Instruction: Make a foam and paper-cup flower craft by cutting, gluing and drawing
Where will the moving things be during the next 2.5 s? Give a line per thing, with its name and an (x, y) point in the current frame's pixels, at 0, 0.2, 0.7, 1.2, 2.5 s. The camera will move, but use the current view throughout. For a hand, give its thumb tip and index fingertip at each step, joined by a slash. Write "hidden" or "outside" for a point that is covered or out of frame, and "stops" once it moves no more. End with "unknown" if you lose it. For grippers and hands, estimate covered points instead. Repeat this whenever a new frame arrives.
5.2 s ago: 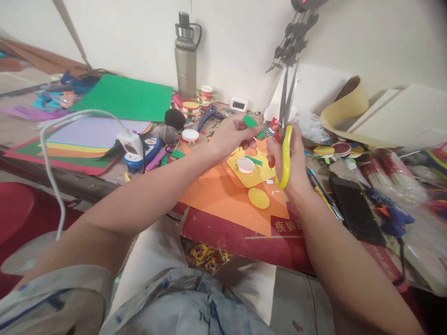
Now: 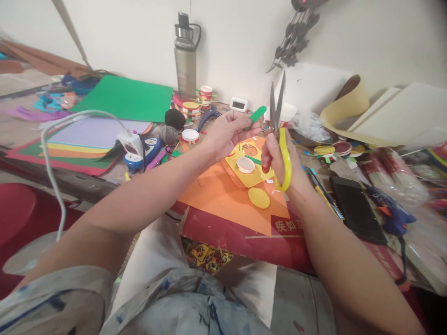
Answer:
left hand: (253, 119)/(246, 115) (258, 122)/(245, 124) (270, 131)/(260, 124) (265, 130)/(262, 121) (260, 124)/(259, 115)

